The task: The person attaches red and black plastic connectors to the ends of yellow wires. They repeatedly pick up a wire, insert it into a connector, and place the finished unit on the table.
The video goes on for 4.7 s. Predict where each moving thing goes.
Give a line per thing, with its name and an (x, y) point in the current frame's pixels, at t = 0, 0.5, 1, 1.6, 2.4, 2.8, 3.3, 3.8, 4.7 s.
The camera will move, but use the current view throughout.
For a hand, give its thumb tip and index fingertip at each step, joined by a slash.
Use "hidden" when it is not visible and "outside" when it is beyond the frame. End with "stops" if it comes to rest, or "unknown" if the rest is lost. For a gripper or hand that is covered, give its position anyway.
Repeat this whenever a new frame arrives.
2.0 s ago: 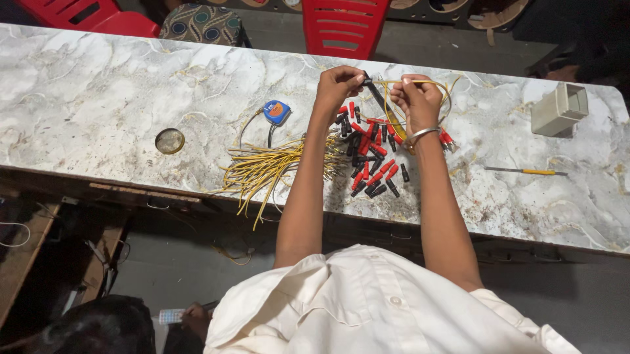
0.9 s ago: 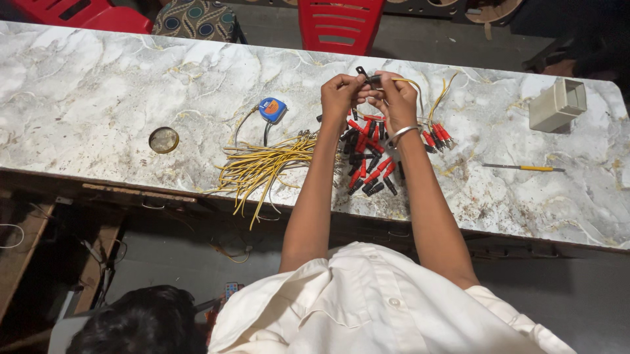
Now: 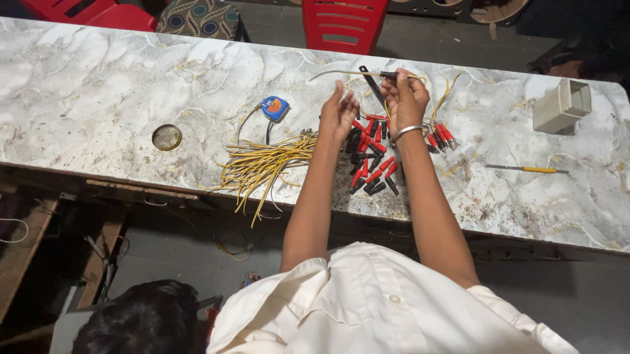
black plastic connector: (390, 75) (361, 80) (362, 81) (356, 81) (366, 81) (366, 78) (367, 81) (355, 93) (376, 71)
yellow wire with metal tip: (366, 73) (327, 89) (320, 85) (317, 80) (330, 75) (330, 76) (325, 82) (309, 103) (338, 69)
left hand: (340, 75)/(351, 82) (345, 67)/(354, 66) (347, 64)/(354, 64) (348, 63)/(353, 64) (359, 61)/(362, 61) (360, 58)/(363, 60) (363, 56)/(367, 61) (346, 62)/(351, 69) (368, 56)/(369, 55)
right hand: (404, 57)/(397, 55) (375, 77)/(365, 87) (371, 71)/(369, 66) (365, 78)/(363, 71) (374, 82)/(375, 70) (375, 81)/(375, 74) (377, 70)/(378, 67) (369, 86)/(371, 88) (384, 61)/(387, 56)

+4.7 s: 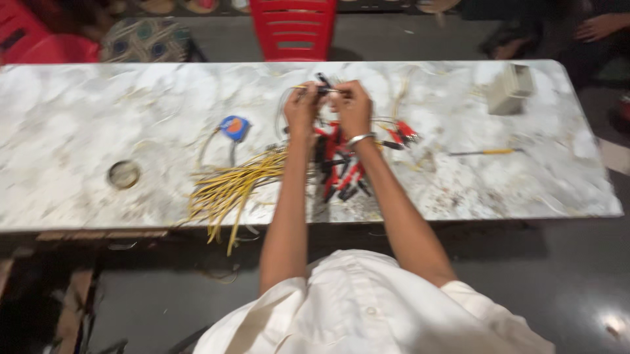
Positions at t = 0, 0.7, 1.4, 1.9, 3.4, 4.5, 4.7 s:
yellow wire with metal tip: (283, 93) (298, 86) (284, 97) (279, 99) (280, 102) (280, 105) (278, 99)
right hand: (327, 81)/(330, 76) (331, 83)/(334, 78) (326, 86)/(329, 86) (323, 83)/(326, 84) (313, 82)/(318, 91) (322, 86)/(323, 90) (318, 86)/(318, 98)

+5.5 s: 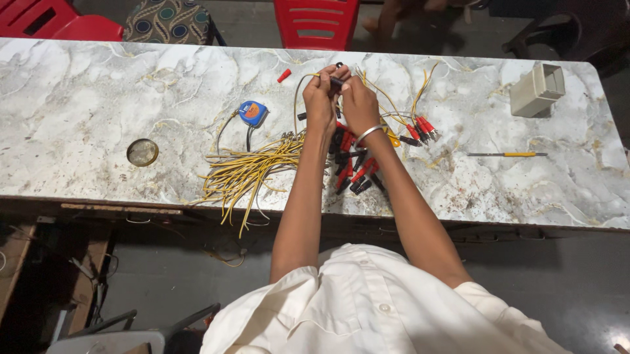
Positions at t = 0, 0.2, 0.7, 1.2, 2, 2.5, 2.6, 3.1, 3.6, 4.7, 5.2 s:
black plastic connector: (335, 81) (335, 84) (338, 87) (411, 70) (410, 118) (409, 142) stops
yellow wire with metal tip: (297, 88) (296, 92) (294, 92) (372, 50) (376, 107) (376, 107) (376, 107) hidden hidden hidden hidden
red plastic connector: hidden hidden hidden hidden (370, 121) (369, 122) (369, 122) (364, 108) (373, 61) (355, 84) (341, 73)
yellow wire with metal tip: hidden hidden hidden hidden hidden hidden hidden (317, 105) (342, 97) (400, 54) (427, 56)
left hand: (323, 62)/(337, 60) (325, 60)/(336, 63) (326, 63)/(335, 68) (328, 63)/(338, 63) (300, 118)/(297, 117) (308, 136)/(306, 133) (307, 127)/(305, 125) (330, 69)/(329, 67) (363, 51)/(369, 47) (351, 72)/(356, 66) (335, 67)/(344, 61)
right hand: (343, 72)/(341, 79) (342, 69)/(338, 79) (338, 77)/(342, 90) (411, 67)/(411, 76) (369, 117)/(368, 125) (350, 139)/(351, 127) (349, 141)/(352, 128) (350, 104)/(350, 95) (354, 50)/(366, 43) (391, 44)/(384, 47) (404, 45)/(413, 48)

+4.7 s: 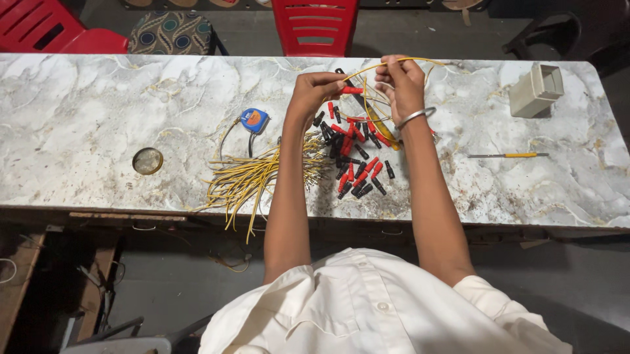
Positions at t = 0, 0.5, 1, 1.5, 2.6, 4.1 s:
red plastic connector: (351, 90) (338, 81) (323, 75) (314, 73) (332, 77) (345, 77)
yellow wire with metal tip: (394, 61) (420, 63) (399, 73) (382, 80) (377, 77) (319, 72)
left hand: (347, 79)/(351, 73) (332, 75)/(340, 69) (320, 68)/(327, 67) (307, 63)/(312, 68) (316, 64)/(319, 64) (325, 62)/(337, 56)
right hand: (384, 51)/(378, 55) (397, 53)/(406, 55) (371, 71)/(379, 67) (356, 75)/(363, 72) (341, 76)/(339, 67) (357, 70)/(351, 67)

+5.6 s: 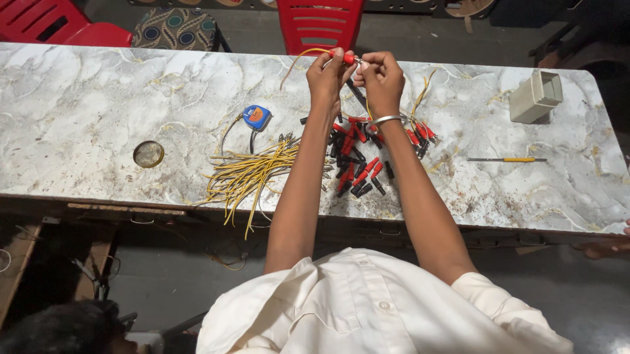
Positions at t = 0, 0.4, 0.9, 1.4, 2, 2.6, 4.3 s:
red plastic connector: (344, 57) (346, 55) (344, 55) (342, 61) (341, 66) (342, 68) (340, 72)
yellow wire with metal tip: (299, 56) (309, 44) (298, 47) (290, 58) (278, 64) (276, 63) (286, 56)
left hand: (340, 40)/(345, 41) (343, 37)/(348, 39) (338, 39)/(344, 40) (335, 42)/(342, 43) (335, 47)/(341, 48) (338, 49)/(343, 54) (333, 53)/(340, 53)
right hand: (362, 52)/(362, 47) (356, 55)/(357, 52) (355, 61)/(357, 61) (351, 64)/(355, 72) (353, 61)/(354, 73) (354, 67)/(351, 81) (351, 74)/(360, 79)

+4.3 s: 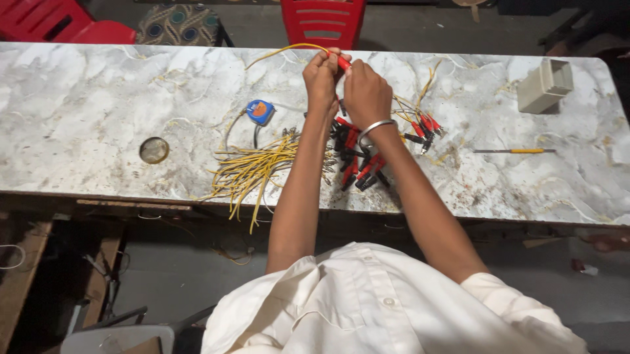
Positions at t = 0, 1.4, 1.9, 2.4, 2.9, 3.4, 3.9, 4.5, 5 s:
red plastic connector: (342, 62) (339, 69) (338, 71) (343, 69) (345, 71) (340, 72) (354, 71) (406, 129) (418, 124)
yellow wire with metal tip: (287, 47) (275, 65) (272, 65) (271, 56) (276, 54) (282, 58) (301, 64) (397, 87) (391, 94)
left hand: (335, 43)/(341, 42) (333, 52)/(339, 53) (330, 54)/(336, 55) (337, 53)/(343, 53) (339, 52)/(346, 52) (330, 46)/(343, 54) (345, 54)/(356, 55) (316, 48)/(328, 43) (314, 52)/(324, 46)
right hand: (353, 64)/(362, 69) (348, 65)/(349, 78) (343, 67)/(343, 80) (351, 66)/(351, 77) (349, 65)/(346, 82) (347, 71)/(344, 85) (355, 67)/(355, 71) (403, 132)/(412, 123) (439, 95)/(449, 95)

